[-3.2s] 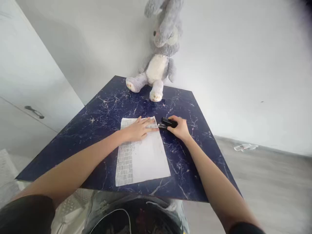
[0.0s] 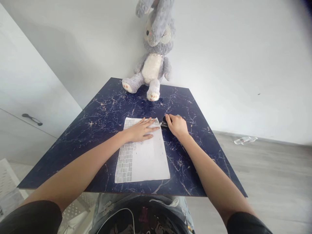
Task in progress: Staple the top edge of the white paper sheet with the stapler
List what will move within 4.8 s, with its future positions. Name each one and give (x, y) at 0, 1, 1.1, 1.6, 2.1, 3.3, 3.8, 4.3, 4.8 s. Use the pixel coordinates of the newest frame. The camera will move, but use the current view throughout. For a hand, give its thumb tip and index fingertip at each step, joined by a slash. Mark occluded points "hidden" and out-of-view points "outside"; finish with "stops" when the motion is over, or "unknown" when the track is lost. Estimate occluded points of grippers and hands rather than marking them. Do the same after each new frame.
black stapler: (165, 122) (164, 122) (168, 123) (167, 122) (157, 128) (187, 147) stops
white paper sheet: (142, 152) (142, 152) (142, 152) (142, 152) (142, 152) (182, 150) (176, 150) (125, 141) (114, 140)
left hand: (152, 136)/(159, 128) (150, 129)/(155, 128) (150, 129)/(155, 128) (150, 129)/(155, 128) (145, 119)/(150, 118) (126, 108)/(126, 107) (126, 108)/(127, 107) (73, 95)/(73, 106) (72, 96)/(73, 106)
right hand: (166, 115)/(168, 123) (169, 114)/(169, 122) (181, 110)/(176, 115) (163, 121)/(167, 123) (156, 129)/(159, 128) (183, 119)/(183, 118) (169, 121)/(168, 115) (122, 113)/(124, 106) (110, 123)/(102, 119)

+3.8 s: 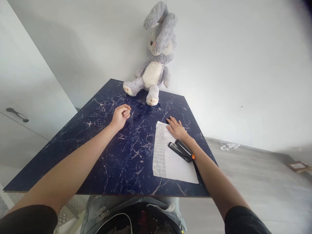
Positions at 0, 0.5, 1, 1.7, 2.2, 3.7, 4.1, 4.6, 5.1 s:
black stapler: (181, 151) (181, 151) (181, 151) (181, 151) (181, 151) (160, 128) stops
white paper sheet: (173, 153) (125, 143) (114, 141) (149, 146) (150, 145) (148, 138) stops
left hand: (128, 111)/(129, 110) (76, 93)/(75, 104) (75, 94)/(75, 105) (109, 108)/(103, 110) (134, 121)/(132, 125) (144, 121)/(146, 122) (144, 118)/(135, 123) stops
right hand: (167, 126)/(166, 120) (123, 115)/(125, 109) (110, 124)/(102, 119) (147, 131)/(140, 123) (145, 129)/(138, 123) (160, 130)/(160, 126) (161, 129)/(160, 122) (154, 170)/(145, 186) (155, 154)/(144, 160)

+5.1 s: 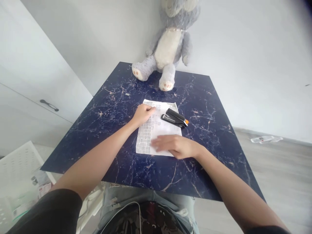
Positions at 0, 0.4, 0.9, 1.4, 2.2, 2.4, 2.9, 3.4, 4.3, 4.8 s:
left hand: (155, 108)/(145, 114) (155, 109)/(145, 114) (156, 109)/(145, 113) (156, 109)/(145, 113) (158, 116)/(159, 108) (155, 114)/(158, 108) (158, 106)/(163, 105) (157, 105)/(161, 106) (159, 107)/(164, 109) (162, 116)/(166, 114)
right hand: (167, 149)/(154, 155) (169, 142)/(163, 148) (192, 187)/(191, 192) (199, 186)/(193, 192) (176, 120)/(177, 112) (175, 122)/(174, 115) (188, 121)/(177, 114) (179, 118)/(173, 114) (183, 114)/(176, 114) (183, 113)/(175, 113)

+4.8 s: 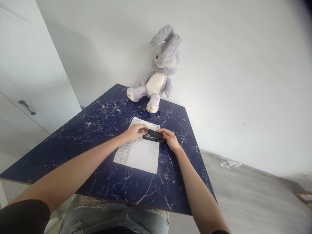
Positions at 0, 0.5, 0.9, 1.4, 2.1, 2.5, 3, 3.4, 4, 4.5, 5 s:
black stapler: (154, 136) (154, 136) (155, 136) (156, 131) (158, 129) (147, 137) (148, 134) (150, 135) (148, 137) stops
small strip of staples: hidden hidden hidden hidden hidden hidden hidden hidden (177, 127) (171, 131) (171, 130)
left hand: (146, 133)/(149, 131) (146, 129)/(149, 129) (141, 120)/(144, 121) (141, 119)/(143, 120) (138, 119)/(140, 118) (134, 132)/(140, 133) (138, 146)/(144, 142) (141, 148)/(145, 141) (108, 107)/(111, 110) (118, 116)/(122, 113) (120, 116)/(123, 116)
right hand: (162, 132)/(157, 131) (163, 132)/(158, 129) (163, 134)/(159, 130) (159, 135)/(157, 129) (159, 132)/(159, 128) (148, 141)/(149, 136) (140, 152)/(137, 143) (143, 148)/(136, 144) (179, 128)/(175, 127) (172, 131)/(171, 130) (172, 131)/(170, 130)

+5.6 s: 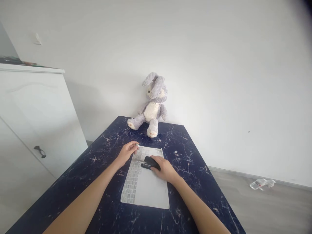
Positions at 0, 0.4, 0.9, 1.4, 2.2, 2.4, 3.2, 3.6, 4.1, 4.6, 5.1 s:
black stapler: (151, 163) (153, 162) (154, 162) (154, 162) (154, 163) (156, 163) (155, 168) (177, 153) (168, 159) (168, 160) (164, 159)
white paper sheet: (146, 177) (146, 177) (146, 177) (146, 177) (146, 177) (146, 177) (146, 177) (146, 177) (137, 185) (143, 187) (146, 185)
left hand: (138, 146)/(139, 145) (144, 154)/(146, 153) (145, 158)/(148, 156) (146, 162)/(148, 162) (145, 163)/(147, 162) (145, 163)/(146, 162) (151, 171)/(153, 163) (148, 165)/(148, 163) (155, 175)/(160, 165) (161, 176)/(165, 166) (164, 182)/(166, 168)
right hand: (153, 169)/(149, 158) (156, 166)/(153, 157) (156, 166)/(153, 158) (156, 165)/(153, 158) (156, 166)/(153, 158) (157, 165)/(155, 158) (153, 171)/(152, 164) (174, 154)/(177, 150) (167, 161)/(166, 156) (163, 160)/(164, 157) (165, 154)/(165, 160)

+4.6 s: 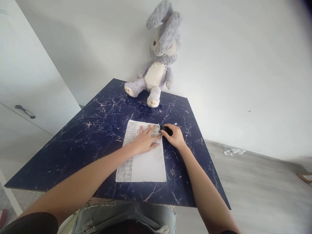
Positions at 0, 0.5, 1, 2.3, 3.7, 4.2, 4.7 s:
black stapler: (166, 131) (163, 129) (162, 129) (161, 132) (172, 127) (144, 139) (154, 131)
white paper sheet: (143, 155) (145, 154) (145, 154) (145, 154) (145, 154) (149, 148) (151, 138)
left hand: (159, 144)/(163, 135) (161, 149)/(164, 137) (163, 148)/(165, 136) (163, 147)/(162, 136) (156, 135)/(158, 130) (140, 115)/(143, 118) (140, 113)/(146, 114)
right hand: (163, 130)/(163, 128) (165, 125)/(164, 131) (165, 125)/(163, 130) (159, 129)/(161, 130) (173, 125)/(172, 120) (144, 140)/(141, 131) (154, 134)/(153, 126)

